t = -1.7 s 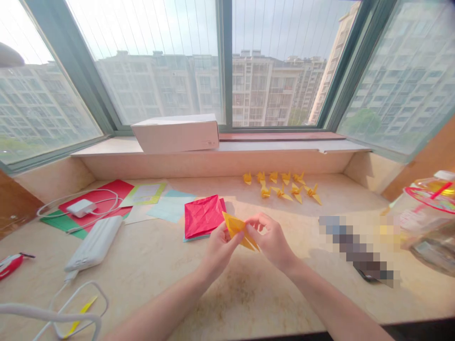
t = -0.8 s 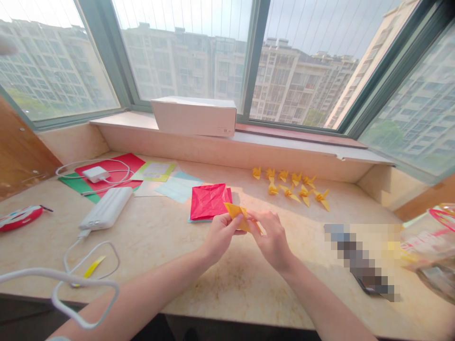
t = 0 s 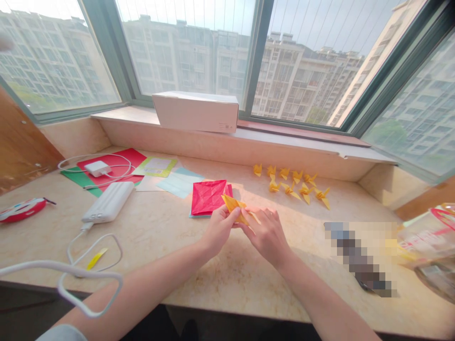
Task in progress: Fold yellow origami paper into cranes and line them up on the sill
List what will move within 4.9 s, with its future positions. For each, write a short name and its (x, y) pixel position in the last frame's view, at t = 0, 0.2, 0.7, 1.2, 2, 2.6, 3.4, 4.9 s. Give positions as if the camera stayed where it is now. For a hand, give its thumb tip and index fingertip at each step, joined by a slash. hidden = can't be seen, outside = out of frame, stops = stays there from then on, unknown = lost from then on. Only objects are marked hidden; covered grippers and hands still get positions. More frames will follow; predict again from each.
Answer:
yellow origami paper being folded: (235, 208) (235, 206) (238, 205) (242, 209) (241, 206) (238, 203) (245, 211) (239, 209)
left hand: (243, 209)/(246, 210) (244, 209)/(248, 212) (250, 216)/(254, 214) (249, 216)/(254, 213) (248, 215)/(254, 212) (244, 209)/(252, 211) (251, 218)/(253, 215) (251, 219)/(249, 218)
right hand: (242, 225)/(240, 212) (244, 223)/(239, 213) (250, 220)/(242, 214) (254, 213)/(250, 213) (250, 214)/(247, 213) (250, 220)/(244, 215) (252, 216)/(252, 213) (252, 221)/(246, 215)

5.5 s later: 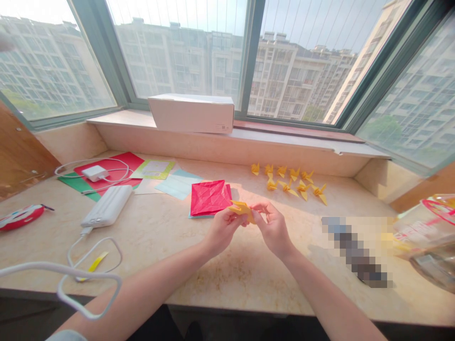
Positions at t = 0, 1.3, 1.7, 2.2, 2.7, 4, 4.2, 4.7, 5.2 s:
left hand: (250, 216)/(249, 218) (239, 206)/(242, 207) (242, 213)/(248, 210) (243, 211)/(240, 209) (245, 213)/(244, 213) (245, 209)/(245, 208) (248, 214)/(249, 212) (244, 209)/(243, 207) (245, 212)/(242, 208)
right hand: (254, 212)/(252, 210) (249, 221)/(243, 211) (254, 213)/(249, 210) (251, 210)/(249, 211) (252, 209)/(250, 209) (252, 216)/(247, 214) (251, 214)/(251, 212) (250, 213)/(249, 204) (249, 214)/(247, 208)

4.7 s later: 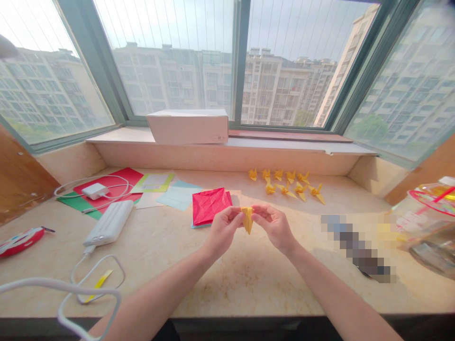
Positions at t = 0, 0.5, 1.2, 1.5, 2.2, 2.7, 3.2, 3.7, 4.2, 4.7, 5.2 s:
yellow origami paper being folded: (247, 218) (247, 218) (246, 216) (250, 216) (250, 216) (249, 221) (253, 219) (253, 220) (256, 223) (249, 217) (249, 220)
left hand: (246, 214)/(245, 212) (247, 217)/(244, 213) (244, 215)/(243, 206) (246, 216)/(243, 207) (248, 219)/(245, 210) (247, 215)/(242, 211) (249, 221)/(250, 209) (251, 223)/(248, 220) (253, 230)/(256, 224) (246, 216)/(241, 212) (248, 218)/(247, 219)
right hand: (252, 217)/(251, 209) (251, 219)/(249, 213) (251, 219)/(249, 212) (256, 216)/(253, 214) (255, 216)/(254, 213) (252, 218)/(250, 215) (260, 219)/(250, 208) (261, 221)/(251, 212) (260, 220)/(256, 219) (256, 217)/(256, 216) (250, 218)/(249, 213)

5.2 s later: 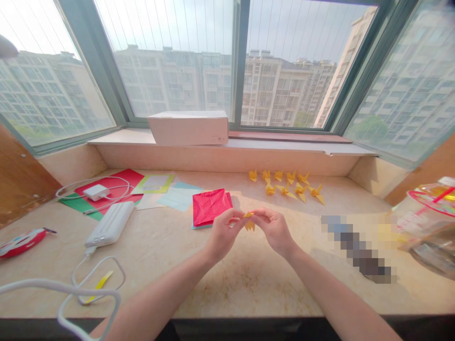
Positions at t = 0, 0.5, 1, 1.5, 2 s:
yellow origami paper being folded: (250, 221) (250, 213) (247, 209) (249, 213) (249, 216)
left hand: (248, 219)/(247, 220) (245, 214)/(246, 214) (247, 217)/(242, 203) (247, 218)/(244, 210) (248, 220)/(246, 219)

